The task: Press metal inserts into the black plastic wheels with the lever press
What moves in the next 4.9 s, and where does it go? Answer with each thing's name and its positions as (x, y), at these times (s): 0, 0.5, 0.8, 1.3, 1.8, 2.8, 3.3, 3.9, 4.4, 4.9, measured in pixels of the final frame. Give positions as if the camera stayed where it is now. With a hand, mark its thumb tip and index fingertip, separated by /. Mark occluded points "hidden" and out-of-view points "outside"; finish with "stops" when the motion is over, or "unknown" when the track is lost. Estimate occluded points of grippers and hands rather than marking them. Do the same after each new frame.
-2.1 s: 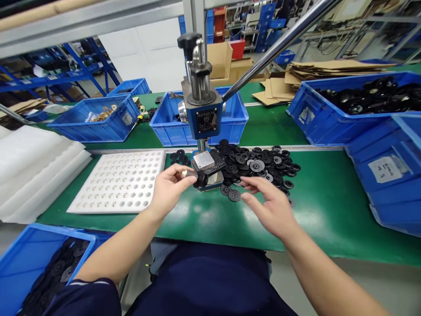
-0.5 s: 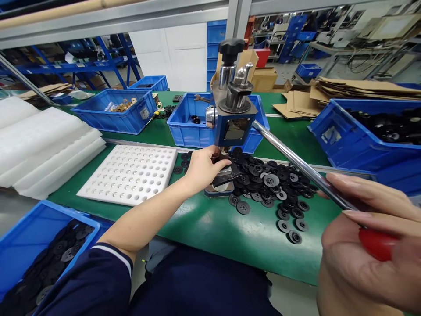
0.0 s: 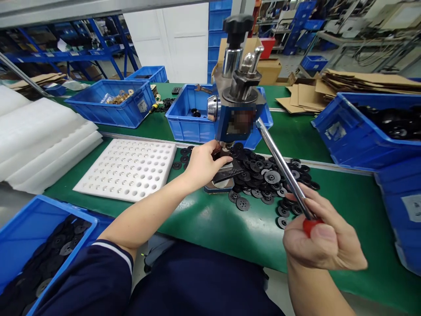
chrome press lever with red grip: (284, 171) (280, 166) (279, 163) (277, 159) (295, 85) stops
black wheel assembly with metal insert: (219, 154) (218, 153) (219, 154) (219, 152) (200, 181) (209, 212) (212, 216) (210, 217) (202, 216) (189, 109)
left hand: (230, 157)/(224, 154) (231, 157)/(220, 156) (232, 157)/(222, 155) (235, 157)/(222, 154) (205, 177)/(202, 175) (204, 205)/(207, 211) (208, 209)/(211, 214) (206, 210)/(209, 212) (198, 208)/(200, 205) (188, 118)/(186, 110)
right hand: (319, 224)/(309, 203) (288, 195)/(286, 173) (288, 191)/(290, 181) (287, 194)/(293, 185) unknown

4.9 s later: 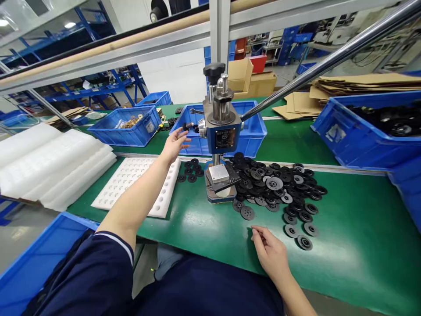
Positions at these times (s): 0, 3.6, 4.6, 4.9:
left hand: (188, 135)/(186, 129) (157, 191)/(152, 188) unknown
right hand: (254, 230)/(250, 229) (257, 233)/(259, 229) (259, 229)/(259, 220) (258, 229)/(259, 218)

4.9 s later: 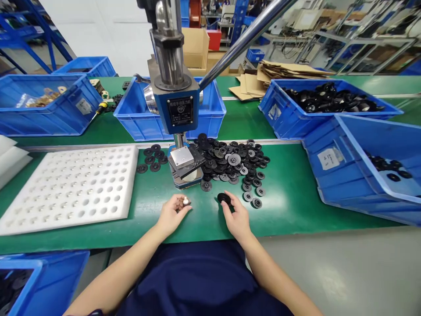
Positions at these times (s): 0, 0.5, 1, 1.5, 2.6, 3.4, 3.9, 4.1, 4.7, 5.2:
cylindrical metal insert: (185, 202) (187, 205) (192, 211) (193, 209) (193, 208) (192, 208) (188, 208) (190, 207) (186, 208) (186, 209)
large black plastic wheel: (224, 199) (202, 204) (198, 203) (198, 204) (200, 204) (198, 203) (193, 205) stops
left hand: (191, 204)/(186, 199) (191, 208)/(191, 203) (195, 213)/(195, 209) (194, 212)/(195, 208) stops
right hand: (224, 202)/(224, 193) (204, 201)/(204, 201) (201, 205)/(199, 202) (205, 207)/(200, 202) (205, 210)/(199, 204) (200, 218)/(197, 204) (197, 220)/(194, 207) (206, 213)/(204, 203) (222, 211)/(217, 199) (218, 210)/(215, 205)

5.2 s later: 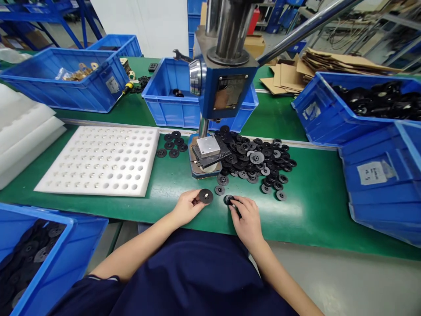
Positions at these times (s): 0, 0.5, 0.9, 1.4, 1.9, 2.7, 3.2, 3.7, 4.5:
cylindrical metal insert: (201, 198) (201, 200) (201, 200) (200, 200) (198, 203) (198, 204) (194, 197) (191, 134) (209, 132)
large black plastic wheel: (206, 196) (206, 198) (205, 198) (205, 200) (202, 202) (201, 202) (200, 196) (202, 141) (210, 143)
small black plastic wheel: (229, 200) (223, 200) (222, 200) (217, 201) (205, 203) (203, 203) (200, 197) (204, 144) hidden
left hand: (207, 200)/(207, 198) (205, 201)/(206, 198) (206, 202)/(206, 198) (205, 202)/(206, 199) (205, 204)/(205, 201) (202, 205)/(205, 202) (204, 204)/(199, 195) (204, 136)/(191, 133) (218, 139)/(215, 133)
right hand: (232, 206)/(230, 200) (223, 205)/(225, 196) (219, 203)/(224, 192) (215, 205)/(220, 195) (202, 207)/(205, 196) (202, 208)/(204, 197) (226, 201)/(224, 190) (229, 200)/(227, 196) unknown

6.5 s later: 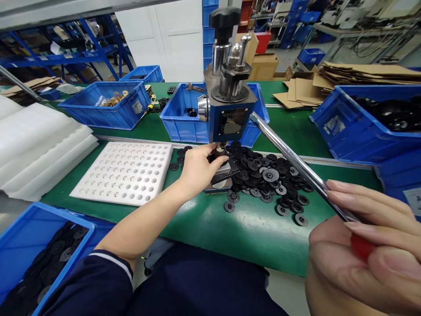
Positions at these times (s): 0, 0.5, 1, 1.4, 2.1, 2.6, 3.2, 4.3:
chrome press lever with red grip: hidden hidden (280, 167) (274, 159) (271, 162) (311, 59) stops
cylindrical metal insert: (218, 151) (218, 151) (217, 152) (218, 150) (217, 151) (214, 211) (211, 215) (213, 222)
large black plastic wheel: (217, 158) (216, 158) (216, 157) (217, 157) (215, 158) (226, 214) (219, 217) (218, 223)
small black plastic wheel: hidden hidden hidden hidden hidden (229, 215) (222, 219) (220, 224)
left hand: (225, 157)/(223, 152) (224, 157)/(220, 156) (225, 156)/(221, 155) (227, 158)/(222, 155) (224, 155)/(216, 155) (222, 216)/(217, 206) (213, 219)/(215, 214) (216, 223)/(221, 222)

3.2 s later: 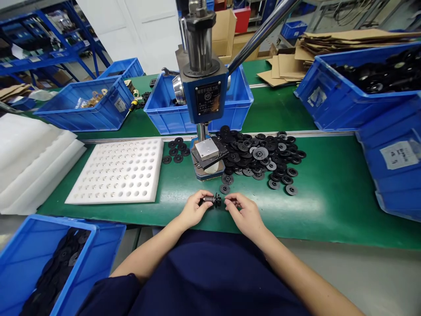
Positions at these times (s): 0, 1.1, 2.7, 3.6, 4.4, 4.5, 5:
cylindrical metal insert: (209, 199) (210, 205) (138, 96) hidden hidden hidden hidden
large black plastic wheel: (216, 200) (216, 205) (146, 94) hidden hidden hidden hidden
cylindrical metal insert: hidden hidden hidden hidden (197, 181) (212, 194) (216, 201)
black plastic wheel: hidden hidden hidden (231, 180) (247, 183) (249, 183) (224, 195)
left hand: (211, 202)/(212, 197) (214, 206)/(218, 204) (150, 101)/(147, 95) (135, 155)/(134, 155) (202, 185)/(198, 178) (216, 197)/(213, 191) (220, 205)/(220, 198)
right hand: (227, 200)/(224, 201) (223, 205)/(220, 208) (233, 191)/(229, 192) (227, 195)/(227, 183) (246, 184)/(244, 179) (245, 183)/(247, 177) (223, 196)/(221, 190)

